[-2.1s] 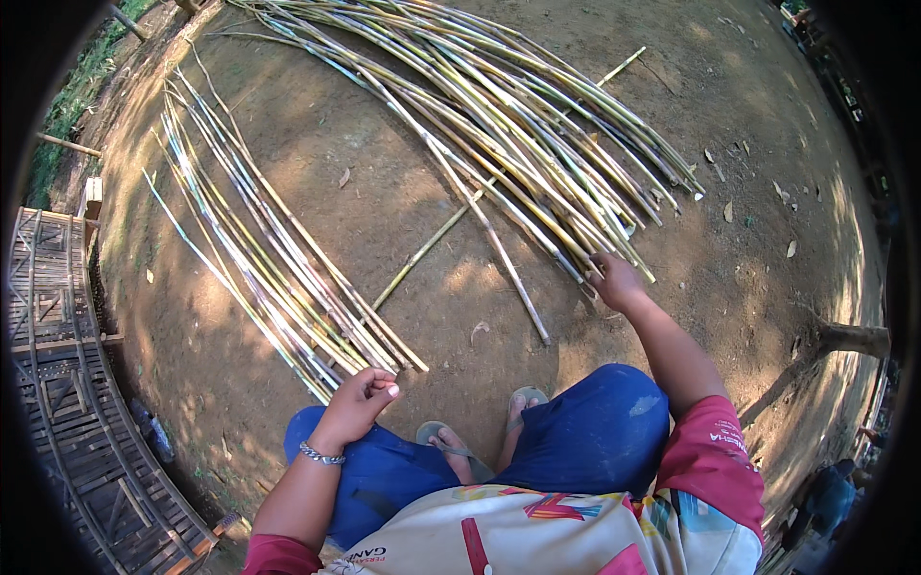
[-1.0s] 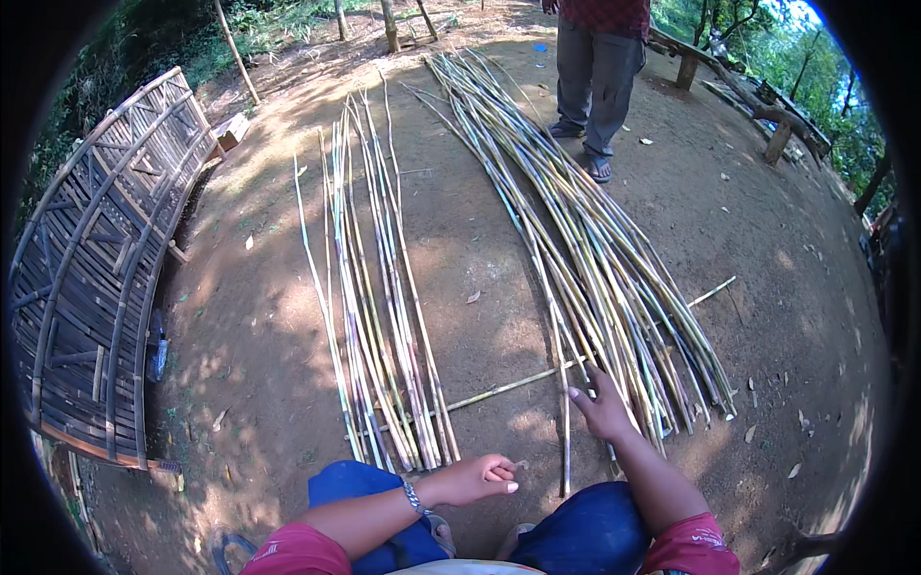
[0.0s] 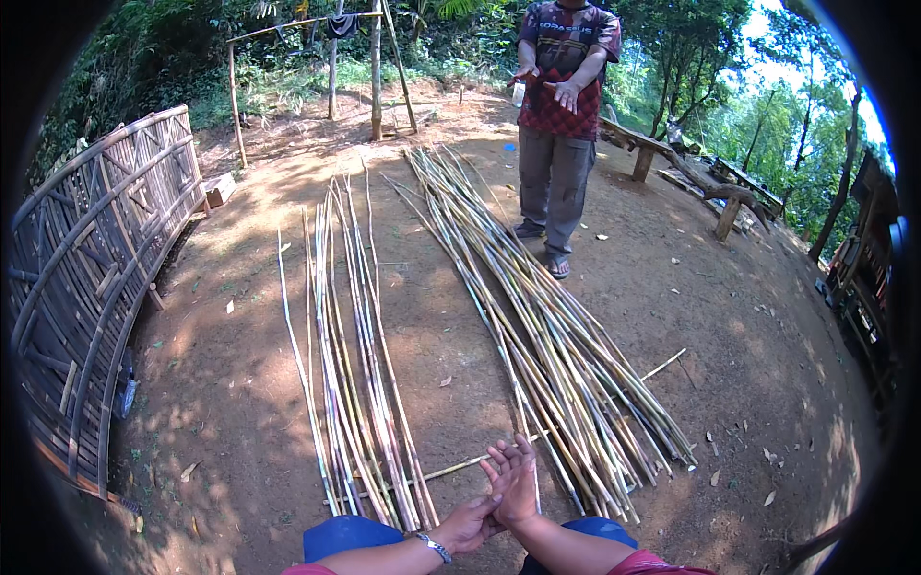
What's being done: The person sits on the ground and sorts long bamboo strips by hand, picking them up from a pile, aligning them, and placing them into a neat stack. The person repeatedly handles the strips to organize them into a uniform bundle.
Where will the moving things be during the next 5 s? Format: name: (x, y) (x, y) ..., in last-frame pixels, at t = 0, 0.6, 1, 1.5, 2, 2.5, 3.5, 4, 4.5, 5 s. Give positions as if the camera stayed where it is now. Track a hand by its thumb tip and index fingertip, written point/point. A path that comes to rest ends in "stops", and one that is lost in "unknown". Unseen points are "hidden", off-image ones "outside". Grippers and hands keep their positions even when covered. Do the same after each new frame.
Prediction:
pale bamboo pole with dark nodes: (488, 313) (488, 313) (488, 313) (488, 313) (488, 313) (488, 313) (488, 313) (488, 313) (537, 390) (528, 400)
left hand: (495, 494)/(510, 501) (494, 498)/(507, 502) (490, 500)/(502, 504) (495, 500)/(504, 506) (495, 506)/(502, 512) (490, 505)/(497, 509) (554, 525)/(550, 540) (496, 514)/(492, 524) (538, 499)/(529, 499) (513, 499)/(512, 500)
right hand: (534, 462)/(518, 436) (533, 459)/(514, 440) (524, 459)/(510, 443) (525, 460)/(516, 448) (510, 461)/(508, 453) (504, 462)/(503, 453) (573, 482)/(584, 469) (595, 485)/(596, 478) (572, 487)/(580, 468) (597, 475)/(595, 456)

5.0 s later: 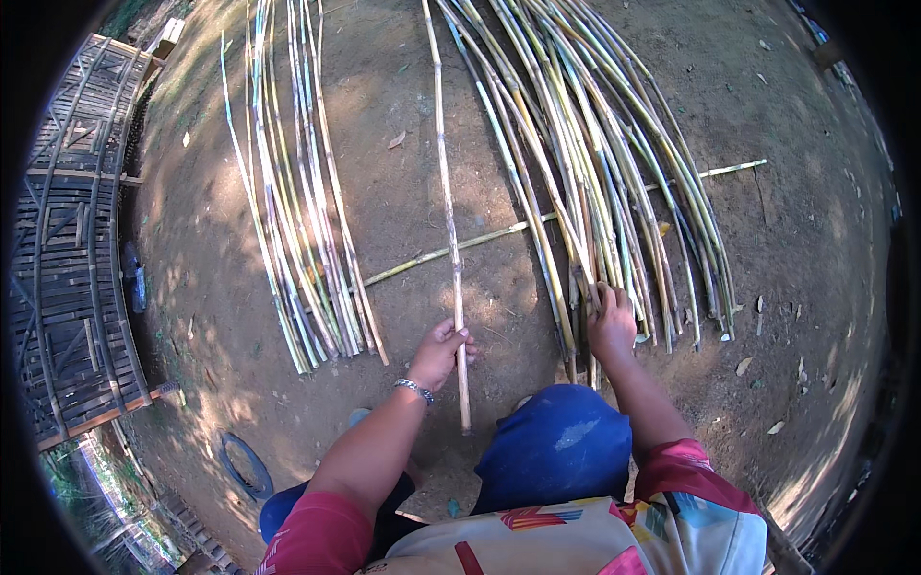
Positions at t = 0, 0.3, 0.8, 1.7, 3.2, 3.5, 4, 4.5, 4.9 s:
pale bamboo pole with dark nodes: (448, 201) (427, 210) (472, 168) (413, 225) (416, 209) (401, 149) (362, 127) (292, 118) (282, 118)
pale bamboo pole with dark nodes: (515, 172) (515, 172) (501, 158) (430, 214) (434, 192) (423, 138) (393, 114) (331, 104) (313, 107)
greenish bamboo pole: (524, 172) (524, 172) (515, 158) (443, 215) (453, 191) (438, 135) (408, 111) (349, 99) (334, 100)
yellow-brown bamboo pole: (548, 172) (543, 168) (543, 160) (454, 222) (460, 211) (441, 163) (408, 141) (329, 149) (296, 166)
left hand: (466, 327)/(469, 324) (450, 333)/(453, 328) (499, 339)/(498, 335) (460, 315)/(463, 311) (458, 303)/(463, 307) (454, 316)/(454, 308) (445, 353)/(459, 349) (382, 356)/(407, 341) (357, 380)/(390, 353)
right hand: (598, 310)/(602, 279) (558, 301)/(560, 273) (543, 316)/(554, 281) (468, 315)/(468, 298) (465, 301)/(468, 297) (459, 310)/(464, 298) (424, 322)/(424, 316) (364, 314)/(375, 324) (347, 309)/(366, 306)

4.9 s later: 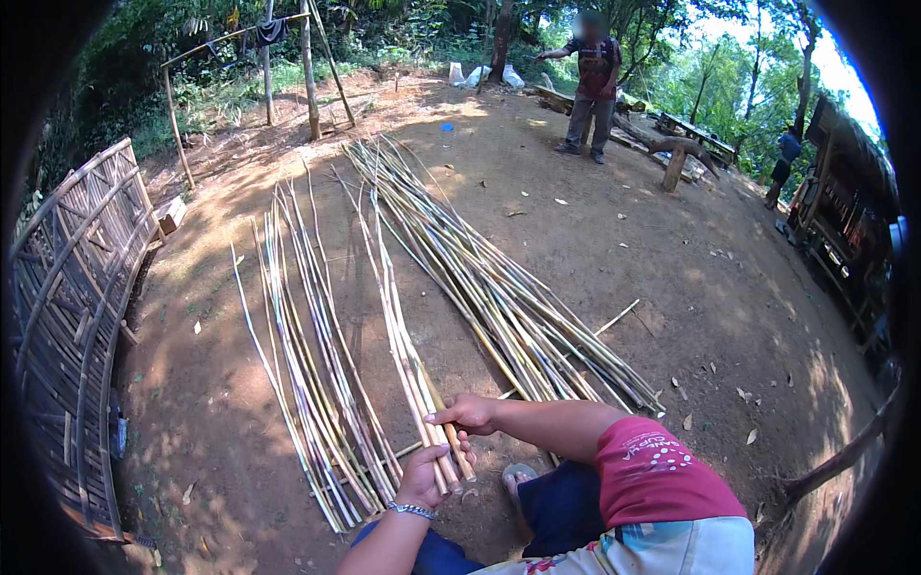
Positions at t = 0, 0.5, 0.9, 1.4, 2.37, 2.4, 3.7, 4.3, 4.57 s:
pale bamboo pole with dark nodes: (390, 316) (398, 337) (396, 339) (353, 339) (334, 337) (335, 338) (285, 330) (284, 344) (298, 341)
pale bamboo pole with dark nodes: (397, 316) (404, 336) (404, 336) (380, 336) (368, 330) (369, 331) (340, 328) (303, 338) (302, 346)
greenish bamboo pole: (403, 316) (410, 334) (410, 334) (391, 332) (372, 335) (371, 335) (334, 335) (353, 350) (359, 350)
yellow-brown bamboo pole: (409, 338) (416, 349) (417, 344) (403, 341) (393, 330) (393, 331) (376, 332) (377, 343) (380, 344)
left hand: (446, 448)/(460, 434) (463, 472)/(468, 465) (465, 476)/(465, 464) (446, 463)/(445, 451) (436, 462)/(432, 454) (437, 462)/(433, 453) (406, 473)/(407, 472) (398, 468)/(394, 473) (405, 469)/(400, 473)
right hand: (428, 418)/(432, 424) (432, 422)/(426, 431) (419, 416)/(410, 424) (400, 404)/(393, 411) (387, 404)/(382, 408) (388, 405)/(382, 409) (369, 417)/(366, 419) (400, 421)/(396, 422) (419, 436)/(421, 436)

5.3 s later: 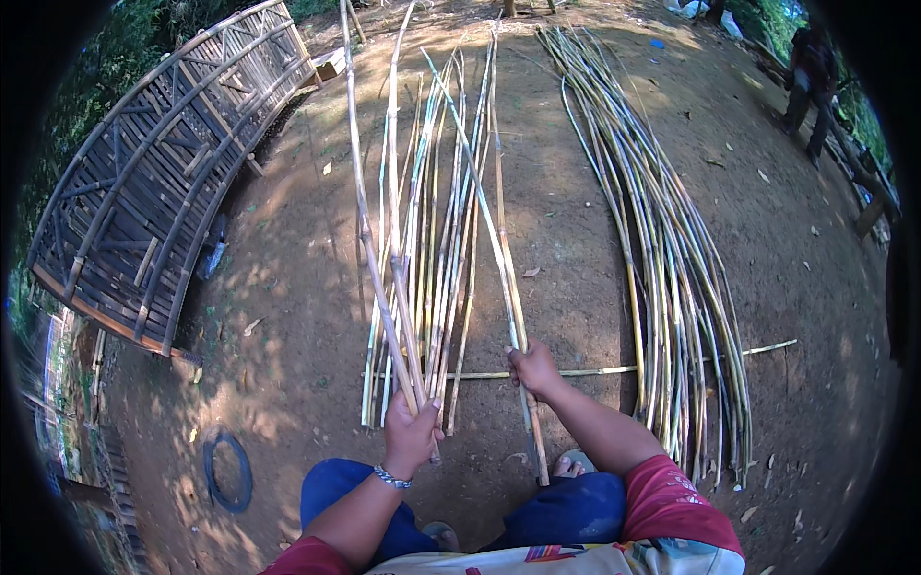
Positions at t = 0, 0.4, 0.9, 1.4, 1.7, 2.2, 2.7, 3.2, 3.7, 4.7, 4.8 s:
pale bamboo pole with dark nodes: (363, 216) (362, 226) (351, 245) (335, 259) (330, 274) (345, 279) (353, 281) (393, 259) (450, 250) (490, 249) (495, 248)
pale bamboo pole with dark nodes: (394, 216) (387, 225) (367, 238) (342, 252) (343, 267) (372, 272) (388, 278) (418, 257) (484, 252) (517, 244) (521, 244)
greenish bamboo pole: (492, 233) (532, 226) (529, 222) (540, 225) (529, 237) (519, 252) (520, 263) (534, 258) (556, 258) stops
yellow-brown bamboo pole: (504, 237) (540, 229) (535, 224) (541, 223) (531, 235) (541, 248) (587, 256) stops
left hand: (436, 400)/(430, 392) (429, 416)/(422, 407) (427, 420)/(422, 412) (417, 417)/(409, 412) (413, 421)/(405, 416) (417, 423)/(410, 419) (422, 423)/(415, 418) (447, 412)/(441, 406) (484, 398)/(476, 396) (525, 403)/(522, 412) (526, 404)/(524, 414)
right hand: (507, 350)/(513, 351) (531, 327)/(536, 330) (534, 323)/(543, 324) (542, 313)/(547, 316) (528, 331)/(532, 331) (541, 345)/(552, 329) (521, 381)/(532, 362) (533, 389)/(540, 383) (562, 394)/(566, 393) (515, 328)/(500, 341) (513, 323)/(497, 336)

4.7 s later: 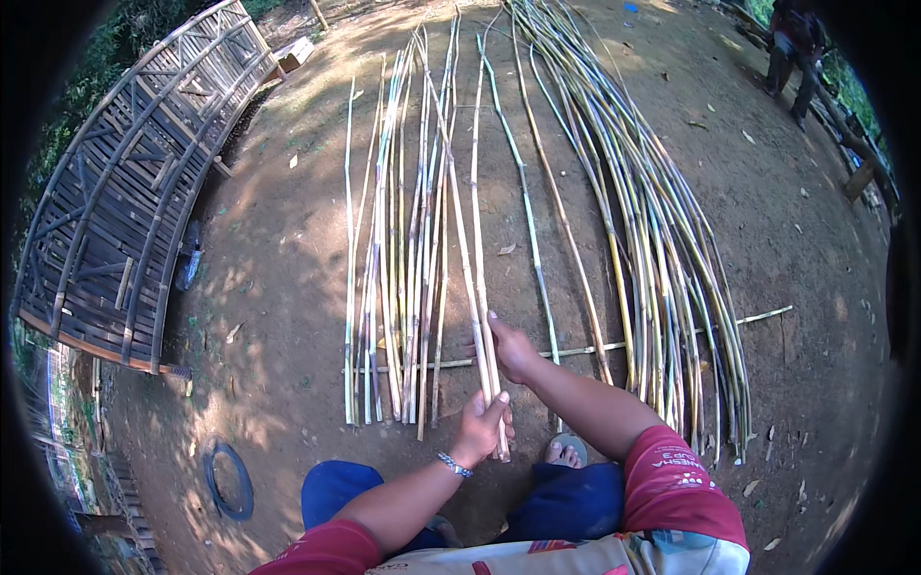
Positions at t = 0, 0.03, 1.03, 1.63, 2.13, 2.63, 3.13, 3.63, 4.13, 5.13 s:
pale bamboo pole with dark nodes: (460, 230) (466, 230) (407, 267) (406, 260) (456, 273) (455, 284) (474, 250) (497, 273) stops
pale bamboo pole with dark nodes: (476, 230) (480, 230) (480, 251) (460, 251) (463, 269) (504, 276) stops
greenish bamboo pole: (531, 227) (531, 227) (531, 227) (531, 227) (531, 227) (531, 227) (531, 227) (531, 227) (533, 236) (498, 256)
yellow-brown bamboo pole: (566, 227) (566, 227) (566, 227) (566, 227) (566, 227) (566, 227) (572, 253) (543, 237) (541, 234) (503, 256)
left hand: (507, 394)/(505, 403) (508, 396)/(507, 405) (448, 439)/(450, 445) (440, 400)/(440, 411) (479, 382)/(475, 388) (457, 384)/(447, 373) (467, 402)/(464, 399) (495, 398)/(482, 382) (556, 398)/(559, 406) (494, 374)/(490, 365)
right hand: (493, 314)/(478, 327) (490, 308)/(475, 322) (488, 340)/(496, 341) (471, 372)/(472, 350) (536, 411)/(522, 394) (543, 405)/(549, 392) (594, 377)/(607, 362) (555, 366)/(560, 365) (564, 355)/(563, 362) (509, 377)/(516, 358)

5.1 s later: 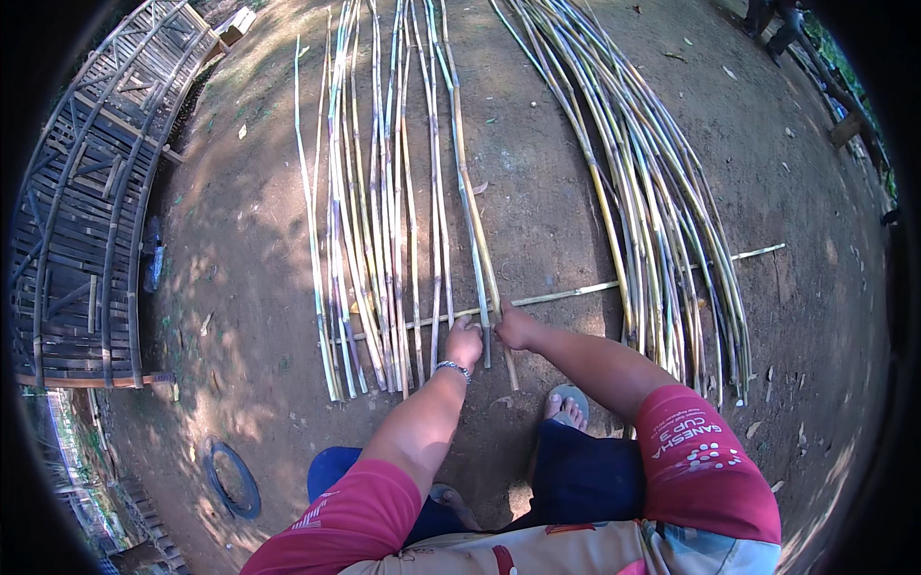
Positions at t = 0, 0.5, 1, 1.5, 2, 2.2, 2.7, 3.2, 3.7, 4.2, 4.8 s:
greenish bamboo pole: (466, 198) (472, 235) (473, 236) (479, 218) stops
yellow-brown bamboo pole: (472, 198) (484, 237) (483, 238) (505, 225) stops
thick yellow bamboo pole: (602, 194) (602, 194) (602, 194) (602, 194) (648, 250) (651, 252) (629, 236) (625, 247) (603, 242) (524, 205) (513, 227)
pale yellow-green bamboo pole: hidden hidden hidden (644, 255) (644, 250) (644, 250) (633, 237) (637, 246) (666, 248) (655, 234) (647, 241)
left hand: (477, 327)/(471, 318) (482, 358)/(478, 346) (482, 381)/(477, 374) (469, 393)/(462, 385) (518, 395)/(509, 384) (546, 383)/(536, 370) (631, 365)/(624, 352) (628, 366)/(632, 370) (608, 349)/(608, 356) (541, 341)/(526, 341) (520, 348)/(515, 344)
right hand: (493, 329)/(499, 308) (507, 365)/(497, 335) (488, 382)/(476, 357) (642, 334)/(667, 324) (649, 352)/(660, 340) (646, 354)/(658, 338) (616, 346)/(626, 335) (618, 354)/(622, 339) (669, 337)/(672, 338) (644, 339)/(648, 342) (645, 353)/(657, 350)

